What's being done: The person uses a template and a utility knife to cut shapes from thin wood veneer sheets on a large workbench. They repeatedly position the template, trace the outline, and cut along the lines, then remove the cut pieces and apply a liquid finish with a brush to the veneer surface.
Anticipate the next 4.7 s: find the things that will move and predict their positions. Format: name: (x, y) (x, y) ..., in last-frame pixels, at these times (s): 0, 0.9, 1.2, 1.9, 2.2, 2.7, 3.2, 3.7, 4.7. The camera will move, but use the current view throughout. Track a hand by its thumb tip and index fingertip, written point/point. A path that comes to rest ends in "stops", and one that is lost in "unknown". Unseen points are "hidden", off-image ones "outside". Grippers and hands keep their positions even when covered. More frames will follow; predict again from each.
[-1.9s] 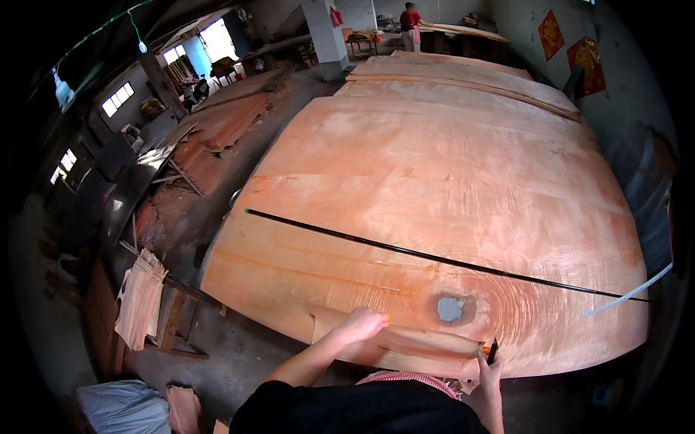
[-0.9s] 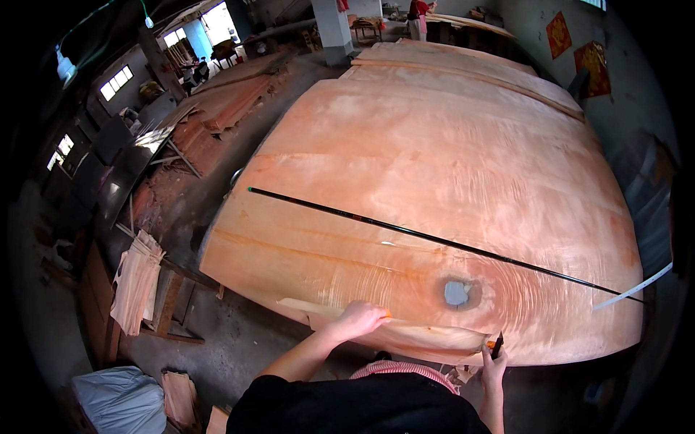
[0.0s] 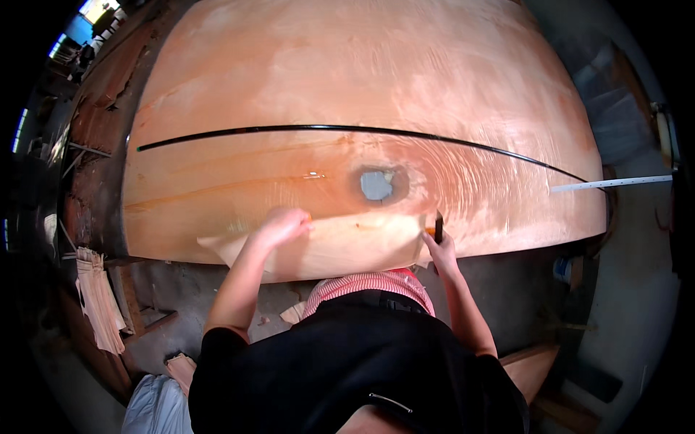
small pale veneer sheet: (331, 244) (325, 217) (324, 216) (319, 217) (321, 215) (322, 216) (324, 214) (320, 212) (325, 215)
black utility knife: (439, 229) (404, 203) (406, 199) (392, 217) (358, 201) (361, 211) (418, 190) (382, 180) (402, 182)
left hand: (311, 228)/(300, 229) (353, 199)/(345, 178) (354, 200)/(343, 178) (342, 194)/(324, 174) (338, 194)/(324, 175) (342, 195)/(336, 177) (353, 199)/(336, 179) (352, 197)/(337, 178) (370, 196)/(373, 178)
right hand: (424, 234)/(424, 233) (402, 204)/(405, 202) (402, 202)/(404, 204) (390, 221)/(389, 220) (364, 213)/(365, 214) (365, 219)/(371, 224) (440, 181)/(414, 190) (405, 172)/(395, 173) (418, 192)/(415, 186)

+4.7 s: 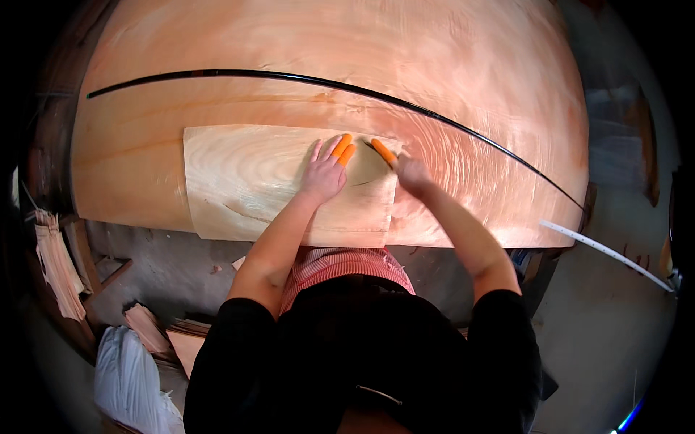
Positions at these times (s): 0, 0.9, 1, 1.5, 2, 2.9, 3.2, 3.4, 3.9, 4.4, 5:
small pale veneer sheet: (289, 184) (287, 186) (284, 187) (276, 191) (273, 207) (217, 277) (204, 312) (197, 327) (153, 335) (112, 326) (70, 287)
black utility knife: (382, 154) (400, 138) (399, 144) (362, 226) (359, 274) (338, 303) (311, 328) (273, 340) (152, 328) (94, 302) (54, 268)
left hand: (344, 168)/(351, 147) (342, 171)/(354, 158) (342, 171)/(353, 159) (337, 188)/(345, 174) (245, 164)/(252, 146) (187, 314)/(185, 309) (189, 350)/(187, 348) (179, 361)/(178, 357) (136, 354)/(133, 348) (102, 346)/(100, 342) (63, 318)/(64, 318)
right hand: (399, 169)/(396, 161) (400, 147)/(403, 137) (399, 152)/(402, 141) (373, 224)/(371, 211) (372, 268)/(371, 259) (336, 297)/(330, 299) (311, 326)/(302, 328) (277, 337)/(264, 341) (156, 329)/(148, 328) (98, 303)/(92, 303) (57, 269)/(52, 269)

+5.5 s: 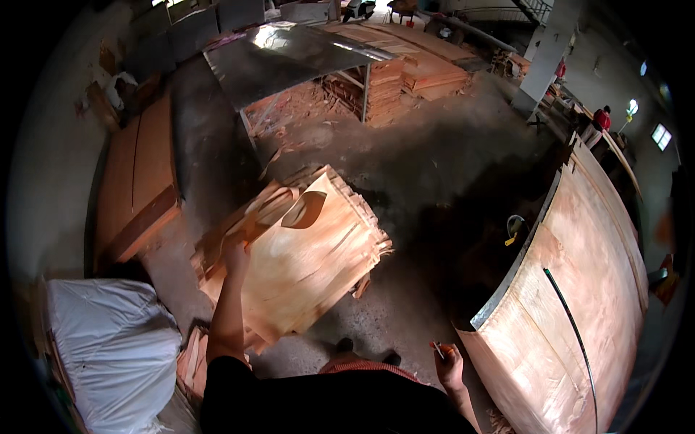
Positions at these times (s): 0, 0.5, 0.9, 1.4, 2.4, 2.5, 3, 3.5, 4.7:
small pale veneer sheet: (277, 233) (290, 255) (290, 255) hidden hidden hidden hidden hidden hidden
black utility knife: (440, 352) (443, 373) (471, 418) outside hidden hidden hidden hidden (595, 421)
left hand: (250, 245)/(247, 243) (317, 286)/(315, 273) (397, 377)/(398, 368) (449, 397)/(448, 390) (549, 423)/(549, 419) (550, 426)/(550, 421) outside/(549, 432) outside/(552, 430) (587, 425)/(586, 424)
right hand: (440, 353)/(440, 349) (443, 376)/(444, 369) (467, 420)/(468, 413) outside outside unknown

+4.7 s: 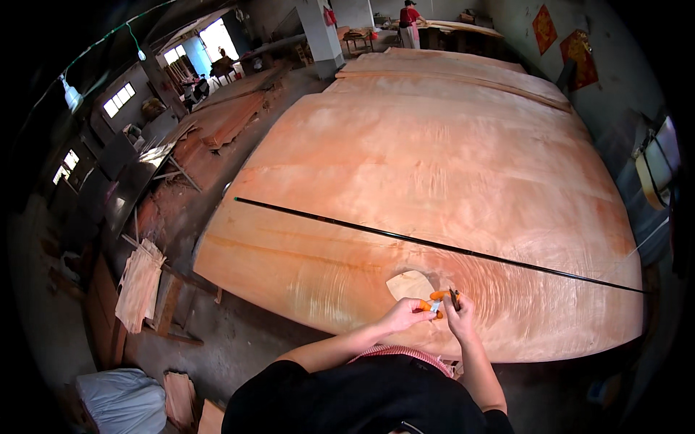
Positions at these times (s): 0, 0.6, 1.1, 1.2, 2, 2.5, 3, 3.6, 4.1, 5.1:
black utility knife: (455, 301) (454, 319) (445, 329) (453, 329) (448, 314) (455, 311) (445, 295) (441, 302) (408, 291) (427, 314)
white perforated tape strip: (434, 307) (428, 296) (425, 313) (433, 316) (438, 298) (443, 304) (433, 277) (433, 289) (396, 285) (413, 308)
left hand: (432, 315)/(434, 314) (420, 309)/(423, 300) (407, 314)/(410, 293) (413, 314)/(418, 292) (424, 319)/(433, 297) (425, 321)/(437, 300) (416, 305)/(421, 287) (415, 299)/(421, 291) (388, 307)/(391, 290) (398, 315)/(399, 293)
right hand: (446, 296)/(447, 302) (440, 322)/(438, 322) (434, 335)/(431, 339) (439, 333)/(435, 337) (438, 317)/(435, 322) (451, 321)/(453, 327) (436, 295)/(434, 300) (439, 308)/(441, 313) (401, 294)/(402, 302) (418, 315)/(416, 324)

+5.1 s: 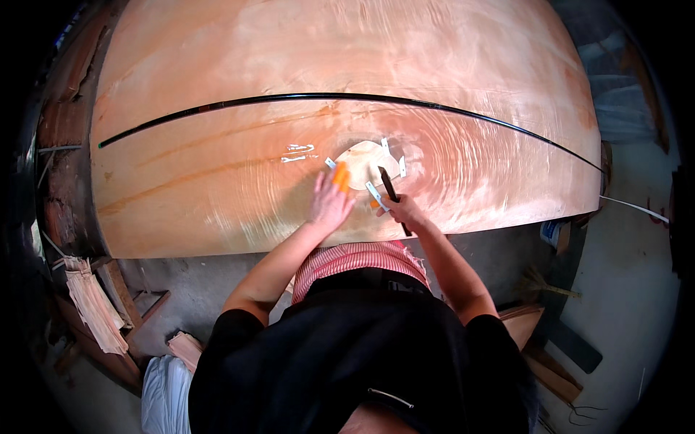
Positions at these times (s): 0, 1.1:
black utility knife: (392, 193) (370, 135)
left hand: (357, 204)/(350, 176) (365, 174)/(364, 149)
right hand: (382, 198)/(380, 207) (369, 146)/(373, 138)

